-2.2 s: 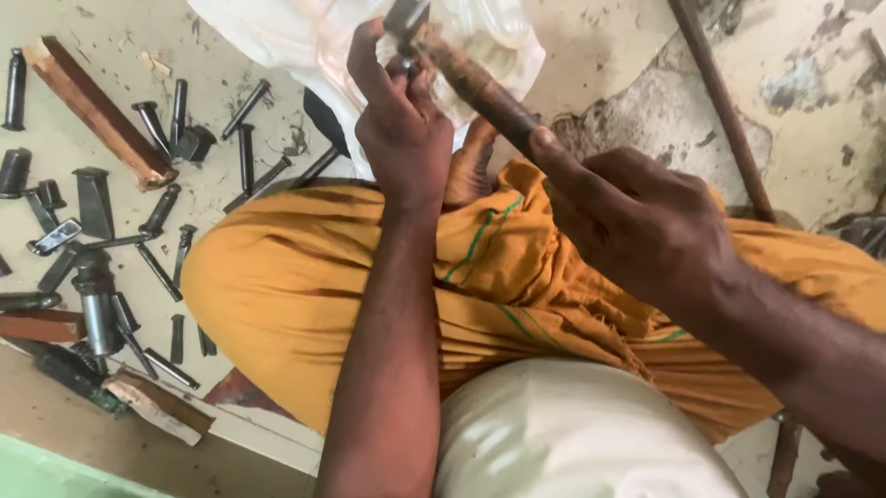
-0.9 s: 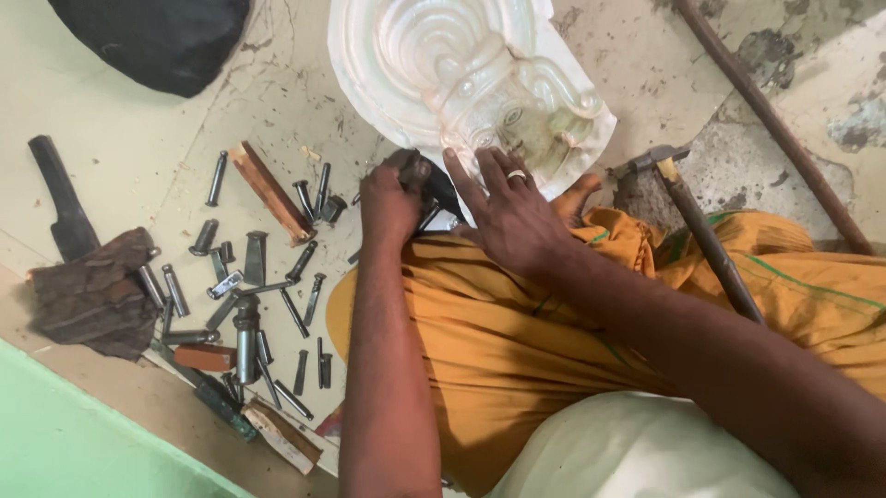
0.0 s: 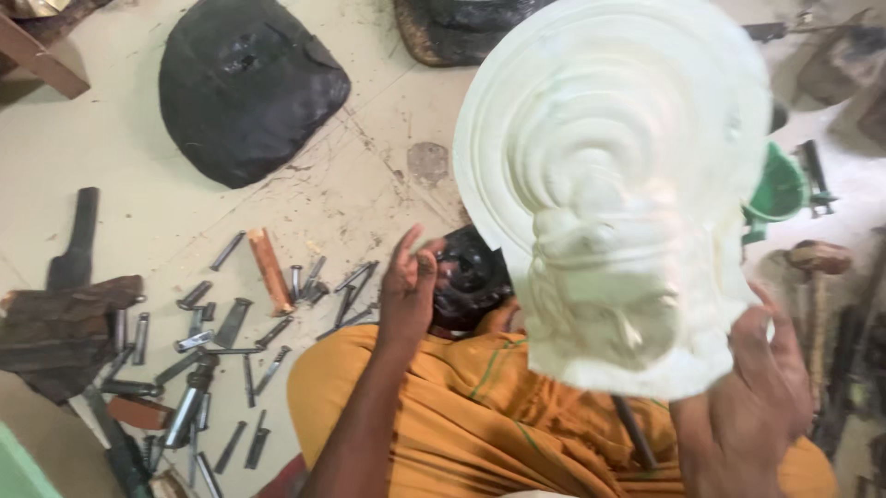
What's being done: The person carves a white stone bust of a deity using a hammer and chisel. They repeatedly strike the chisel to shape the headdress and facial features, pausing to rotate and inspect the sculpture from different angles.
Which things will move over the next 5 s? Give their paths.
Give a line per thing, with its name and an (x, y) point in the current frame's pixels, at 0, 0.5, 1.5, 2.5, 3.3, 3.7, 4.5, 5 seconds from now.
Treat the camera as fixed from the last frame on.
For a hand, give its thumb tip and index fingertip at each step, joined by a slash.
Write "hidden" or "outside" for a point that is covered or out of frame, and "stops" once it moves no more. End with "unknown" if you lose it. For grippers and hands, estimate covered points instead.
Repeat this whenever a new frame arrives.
silvery white deity face sculpture: (609, 208) (725, 273) (689, 314) (646, 294) (635, 323) (569, 317) (555, 313) (607, 262)
left hand: (429, 249)/(415, 221) (569, 375)/(557, 261) (600, 428)/(572, 331) (589, 410)/(547, 318) (552, 365)/(530, 318) (580, 434)/(536, 380) (595, 463)/(506, 405) (535, 345)/(470, 291)
right hand: (742, 319)/(727, 285) (873, 425)/(790, 347) outside/(834, 402) outside/(820, 378) (885, 404)/(761, 359) (755, 338)/(683, 330) (782, 318)/(731, 303) (760, 386)/(738, 350)

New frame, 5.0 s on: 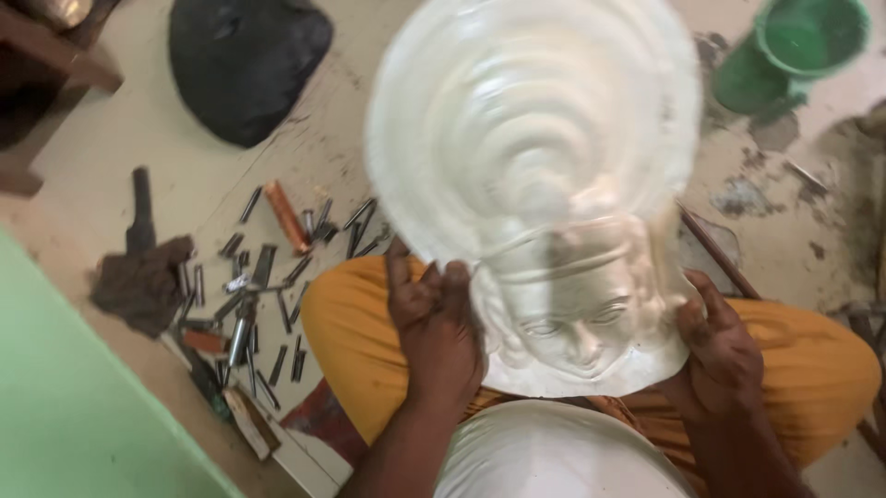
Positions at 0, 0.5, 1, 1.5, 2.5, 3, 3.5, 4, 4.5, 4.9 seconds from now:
silvery white deity face sculpture: (547, 201) (580, 196) (569, 200) (565, 216) (571, 195) (570, 212) (564, 221) (567, 215) (544, 222) (544, 223)
left hand: (457, 266)/(410, 228) (425, 227)/(430, 186) (411, 231)/(441, 188) (441, 218)/(469, 196) (426, 234)/(438, 201) (430, 233)/(441, 197) (435, 244)/(443, 207) (422, 279)/(430, 224) (405, 307)/(418, 245) (389, 308)/(413, 247)
right hand: (688, 304)/(671, 273) (679, 311)/(672, 264) (701, 322)/(692, 281) (690, 393)/(672, 343) (720, 302)/(683, 264) (740, 336)/(693, 291) (737, 339)/(687, 269) (735, 322)/(698, 286) (741, 312)/(691, 272) (753, 311)/(690, 279)

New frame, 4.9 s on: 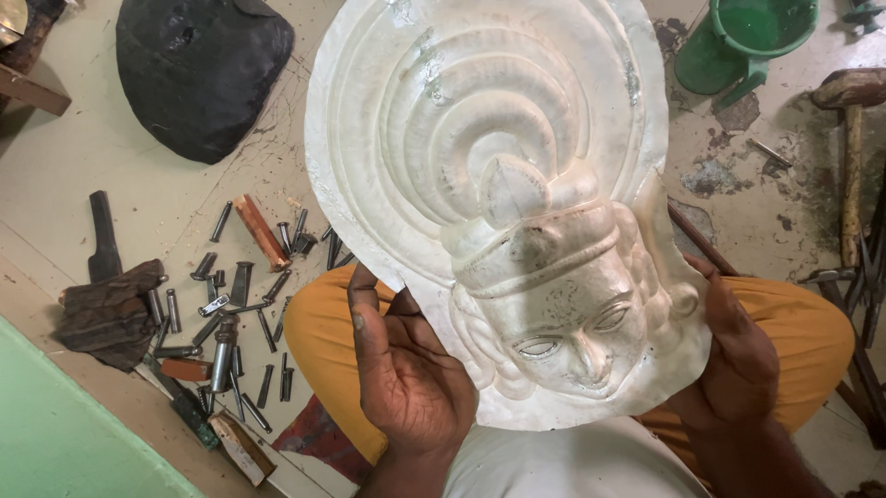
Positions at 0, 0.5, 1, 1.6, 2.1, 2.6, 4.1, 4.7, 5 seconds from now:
silvery white deity face sculpture: (515, 214) (514, 215) (540, 218) (537, 218) (557, 129) (402, 137) (422, 160) (429, 157) (429, 157)
small wooden-handled hammer: hidden hidden hidden hidden (504, 239) (504, 239) (504, 239) (564, 242) (552, 240)
left hand: (358, 314)/(380, 249) (347, 312)/(383, 245) (333, 251)/(396, 200) (330, 246)/(390, 194) (356, 146)/(353, 131) (329, 145)/(317, 138) (395, 183)/(371, 174) (287, 257)/(284, 246) (305, 237)/(304, 228)
right hand: (728, 289)/(666, 261) (820, 281)/(673, 258) (739, 306)/(656, 291) (714, 312)/(627, 284) (641, 215)/(636, 180) (468, 220)/(438, 197) (538, 198)/(541, 188) (607, 282)/(618, 248) (602, 278)/(608, 240)

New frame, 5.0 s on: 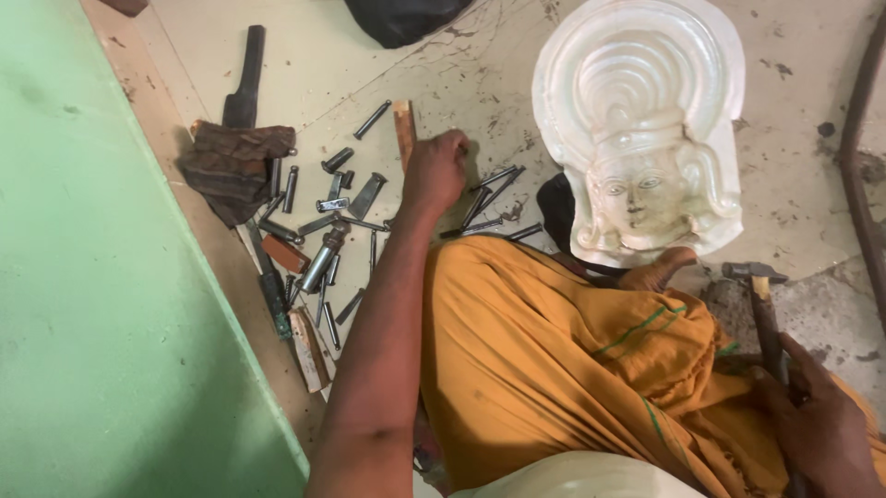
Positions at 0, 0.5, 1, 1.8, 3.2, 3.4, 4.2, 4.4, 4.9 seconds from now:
thin steel chisel: (365, 224) (365, 224) (365, 224) (365, 224) (365, 224) (365, 224) (365, 224) (375, 220) (387, 215)
slim round steel punch: (331, 325) (331, 325) (331, 325) (331, 325) (331, 325) (331, 325) (449, 245) (432, 249) (410, 255)
left hand: (459, 156)/(463, 145) (387, 119)/(388, 106) (384, 216)/(384, 210) (422, 232)/(419, 224) (450, 215)/(473, 207) (383, 270)/(381, 254) (462, 238)/(429, 203) (399, 231)/(368, 206) (374, 201)/(364, 201)
right hand: (756, 378)/(788, 340) (778, 373)/(807, 346) (754, 372)/(782, 337) (763, 370)/(786, 334) unknown

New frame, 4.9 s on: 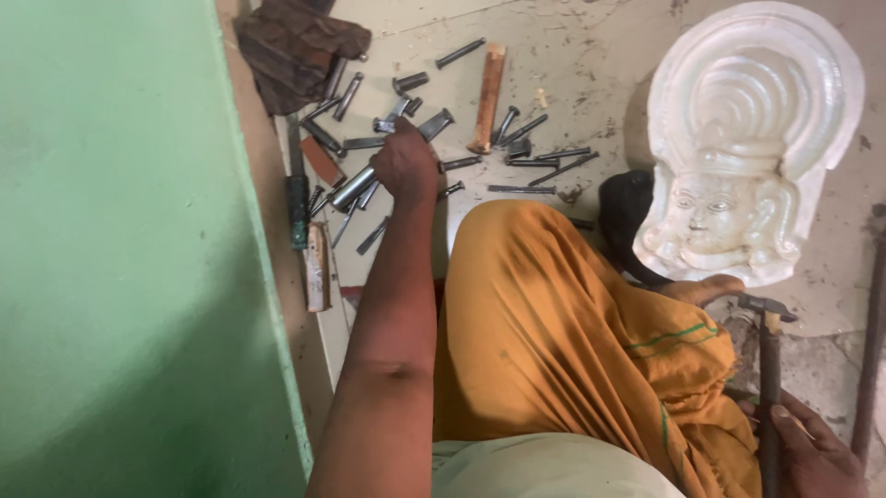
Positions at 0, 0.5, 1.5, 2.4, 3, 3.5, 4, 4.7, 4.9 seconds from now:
small wooden-handled hammer: (770, 387) (786, 407) (752, 224) (764, 210) (771, 215) (776, 222) (750, 235) (772, 221) (766, 210)
thin steel chisel: (422, 159) (543, 169) (683, 211) (688, 217) (689, 216) (689, 221) (680, 218) (693, 222) (692, 222)
slim round steel punch: (455, 206) (432, 205) stops
left hand: (415, 139)/(403, 136) (561, 180)/(545, 138) (674, 214)/(667, 173) (679, 217)/(667, 176) (671, 226)/(666, 180) stops
right hand: (783, 413)/(768, 397) (791, 416)/(775, 403) (790, 297)/(783, 262) (792, 300)/(783, 261) (795, 305)/(791, 251) (797, 307)/(791, 250) (793, 313)/(780, 263) (800, 294)/(780, 276) (795, 297)/(776, 262)

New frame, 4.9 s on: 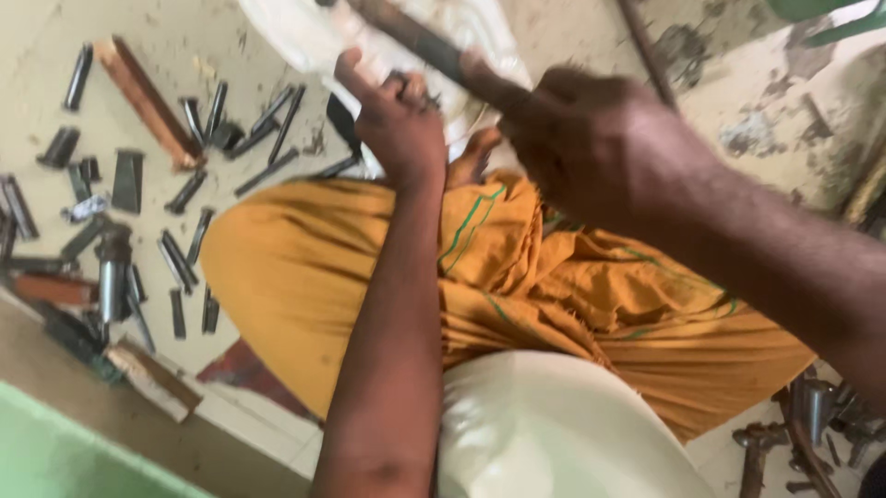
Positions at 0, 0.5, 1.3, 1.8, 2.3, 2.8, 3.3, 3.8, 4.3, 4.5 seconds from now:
small wooden-handled hammer: (429, 48) (427, 69) (457, 81) (475, 89) (450, 64) (483, 59) (552, 96) (527, 119) (534, 122) (569, 84)
thin steel chisel: (411, 89) (409, 92) (408, 79) (416, 80) (416, 85) (418, 78) (441, 71) (441, 87) (443, 87) (452, 61)
left hand: (398, 95)/(356, 56) (408, 94)/(361, 54) (407, 89)/(360, 49) (407, 88)/(361, 48) (408, 101)/(360, 59) (407, 87)/(365, 39) (427, 66)/(423, 6) (443, 56)/(425, 6) (439, 58)/(433, 6) (438, 70)/(429, 18)
right hand: (515, 129)/(485, 95) (508, 134)/(463, 81) (535, 141)/(513, 113) (538, 159)/(504, 101) (524, 154)/(490, 99) (540, 151)/(507, 91) (581, 196)/(593, 128) (565, 203)/(566, 145) (565, 208)/(570, 147) (572, 204)/(579, 145)

